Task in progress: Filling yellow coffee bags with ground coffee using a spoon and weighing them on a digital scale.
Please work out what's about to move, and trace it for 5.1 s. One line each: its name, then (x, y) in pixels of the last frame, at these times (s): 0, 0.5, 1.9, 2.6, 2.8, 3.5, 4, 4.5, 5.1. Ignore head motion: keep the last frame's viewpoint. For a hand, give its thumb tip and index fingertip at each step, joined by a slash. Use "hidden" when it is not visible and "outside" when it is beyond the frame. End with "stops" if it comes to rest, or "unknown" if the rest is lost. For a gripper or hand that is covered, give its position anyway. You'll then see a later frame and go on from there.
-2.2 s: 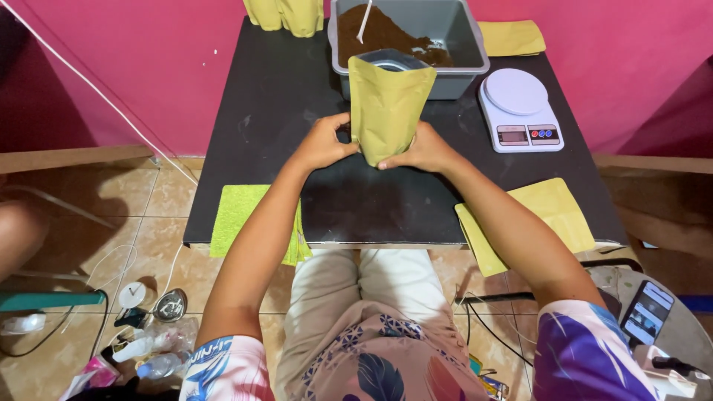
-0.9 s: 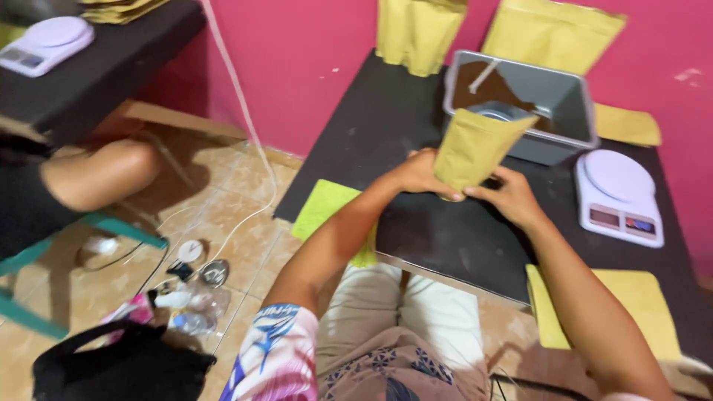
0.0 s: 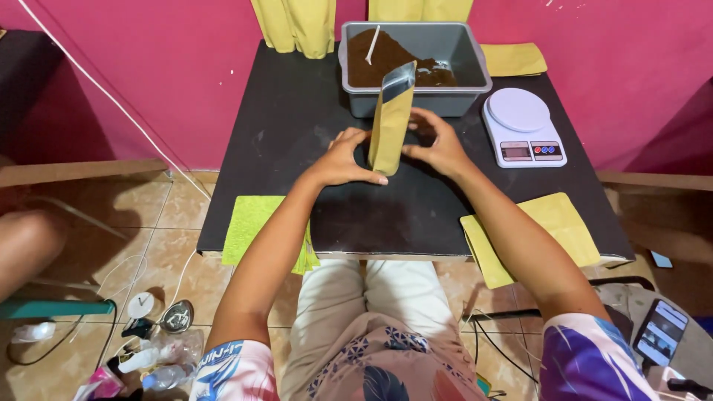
open yellow coffee bag: (391, 120) (418, 84) (468, 72) (396, 116) (397, 116) (425, 92) (408, 100) (380, 128) (413, 102)
left hand: (384, 185)/(375, 136) (369, 167)/(369, 124) (358, 149)/(365, 116) (366, 164)/(374, 139) (378, 178)/(376, 135) (366, 153)/(371, 130) (364, 155)/(363, 141) (380, 175)/(372, 147) (377, 152)/(355, 105)
right hand: (400, 155)/(406, 110) (401, 141)/(412, 120) (426, 131)/(438, 107) (386, 166)/(398, 113) (384, 170)/(403, 104) (404, 147)/(411, 127) (394, 153)/(411, 132) (393, 181)/(386, 150) (401, 153)/(406, 134)

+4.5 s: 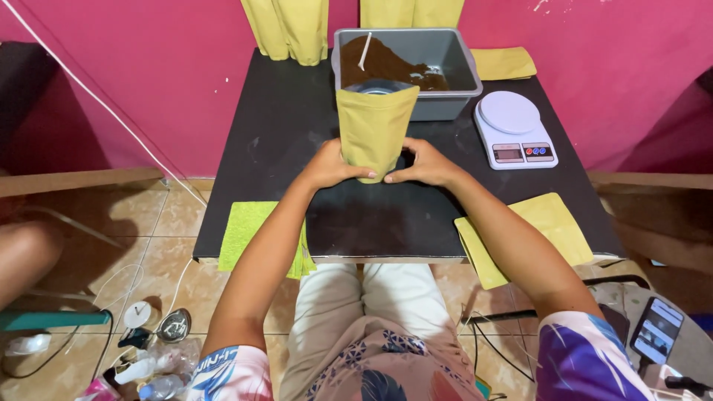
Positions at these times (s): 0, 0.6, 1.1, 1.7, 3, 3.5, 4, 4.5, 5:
open yellow coffee bag: (375, 131) (406, 106) (385, 120) (447, 94) (471, 73) (387, 107) (385, 125) (389, 121) (381, 129)
left hand: (376, 178)/(367, 151) (372, 155)/(351, 109) (373, 178)/(368, 138) (352, 162)/(358, 133) (359, 166)/(353, 119) (372, 177)/(367, 136) (366, 175)/(365, 146) (362, 163)/(354, 138) (369, 176)/(362, 153)
right hand: (389, 183)/(382, 153) (396, 156)/(400, 137) (405, 161)/(410, 104) (399, 140)/(414, 115) (409, 135)/(421, 112) (397, 165)/(394, 128) (385, 170)/(387, 146) (385, 163)/(393, 144) (399, 179)/(387, 149)

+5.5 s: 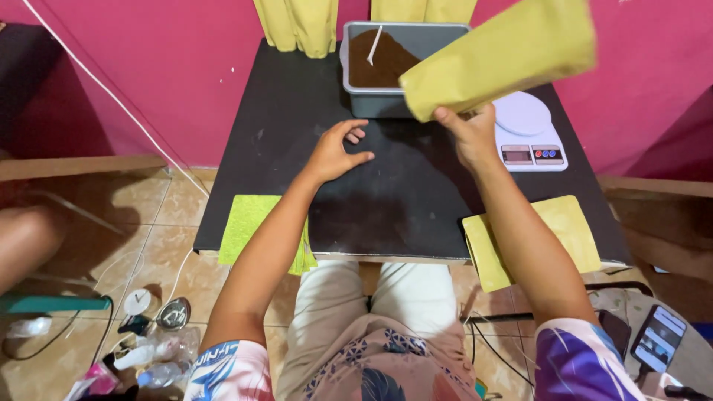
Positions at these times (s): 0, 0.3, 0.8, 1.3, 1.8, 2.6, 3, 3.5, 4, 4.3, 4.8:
open yellow coffee bag: (499, 58) (396, 105) (381, 118) (421, 92) (378, 119) (421, 83) (394, 106) (390, 116) (457, 70) (403, 91) (382, 124)
left hand: (369, 160)/(366, 126) (362, 152)/(359, 125) (376, 171)/(369, 143) (366, 158)/(364, 124) (378, 183)/(372, 135) (354, 156)/(357, 115) (351, 150)/(356, 129) (367, 164)/(368, 140) (358, 155)/(365, 124) (365, 161)/(370, 137) (374, 173)/(369, 143)
right hand: (429, 113)/(445, 91) (388, 154)/(395, 134) (388, 174)/(388, 143) (403, 145)/(408, 128) (413, 154)/(403, 109) (401, 139)/(408, 110) (394, 147)/(401, 126) (394, 167)/(393, 134) (415, 128)/(423, 113) (392, 144)/(404, 122) (388, 180)/(386, 143)

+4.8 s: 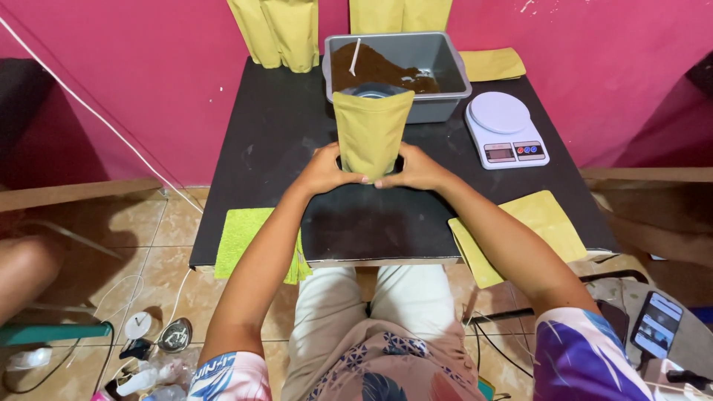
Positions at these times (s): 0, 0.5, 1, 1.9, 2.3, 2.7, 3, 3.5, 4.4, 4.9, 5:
open yellow coffee bag: (371, 134) (384, 126) (365, 138) (381, 116) (378, 139) (373, 140) (382, 130) (386, 133) (382, 120) (381, 130) (378, 130)
left hand: (366, 182)/(360, 153) (363, 166)/(343, 121) (370, 189)/(360, 145) (367, 177)/(351, 139) (382, 189)/(370, 147) (375, 186)/(353, 125) (363, 177)/(364, 150) (361, 177)/(363, 156) (375, 188)/(362, 142) (365, 183)/(366, 147) (364, 183)/(364, 148)
right hand: (380, 188)/(376, 152) (388, 174)/(385, 152) (399, 164)/(388, 124) (382, 159)/(390, 133) (404, 174)/(389, 122) (390, 190)/(380, 133) (375, 182)/(390, 123) (387, 179)/(388, 151) (393, 168)/(389, 134) (383, 184)/(380, 133) (383, 180)/(383, 150)

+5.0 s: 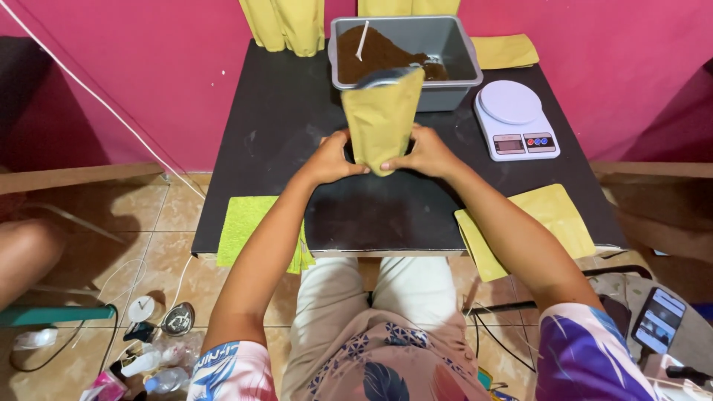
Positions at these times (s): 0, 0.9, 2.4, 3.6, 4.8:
open yellow coffee bag: (381, 120) (381, 127) (404, 105) (380, 115) (387, 130)
left hand: (366, 173)/(366, 138) (378, 190)/(370, 145) (336, 47)/(332, 42) (301, 236)/(279, 220) (366, 180)/(369, 145)
right hand: (385, 171)/(386, 140) (410, 151)/(402, 113) (400, 156)/(409, 134) (404, 151)/(395, 140) (387, 171)/(390, 141)

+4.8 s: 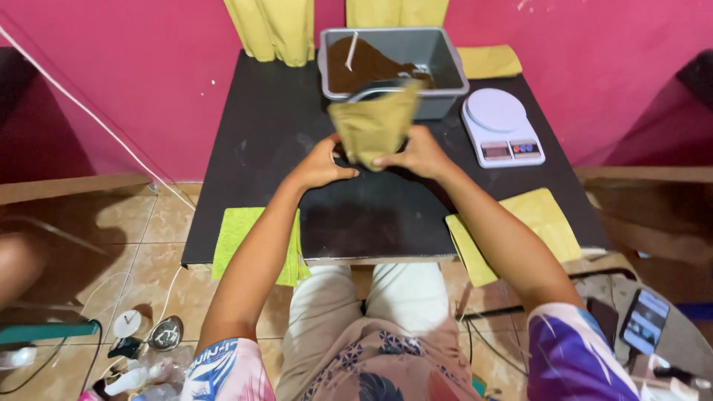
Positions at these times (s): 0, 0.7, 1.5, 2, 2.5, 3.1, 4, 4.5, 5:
open yellow coffee bag: (374, 126) (359, 115) (434, 76) (375, 105) (365, 111) (528, 61) (523, 57) stops
left hand: (356, 176)/(357, 142) (367, 188)/(356, 144) (369, 175)/(353, 129) (369, 182)/(352, 134) (362, 182)/(357, 147) (355, 173)/(358, 144) (269, 114)/(283, 103) (256, 116)/(239, 82) (273, 130)/(283, 130)
right hand: (375, 166)/(378, 137) (405, 144)/(393, 139) (396, 139)/(407, 111) (384, 163)/(381, 131) (382, 145)/(386, 113) (522, 86)/(545, 64) (610, 94)/(591, 93) (604, 102)/(605, 93) (600, 110)/(602, 89)

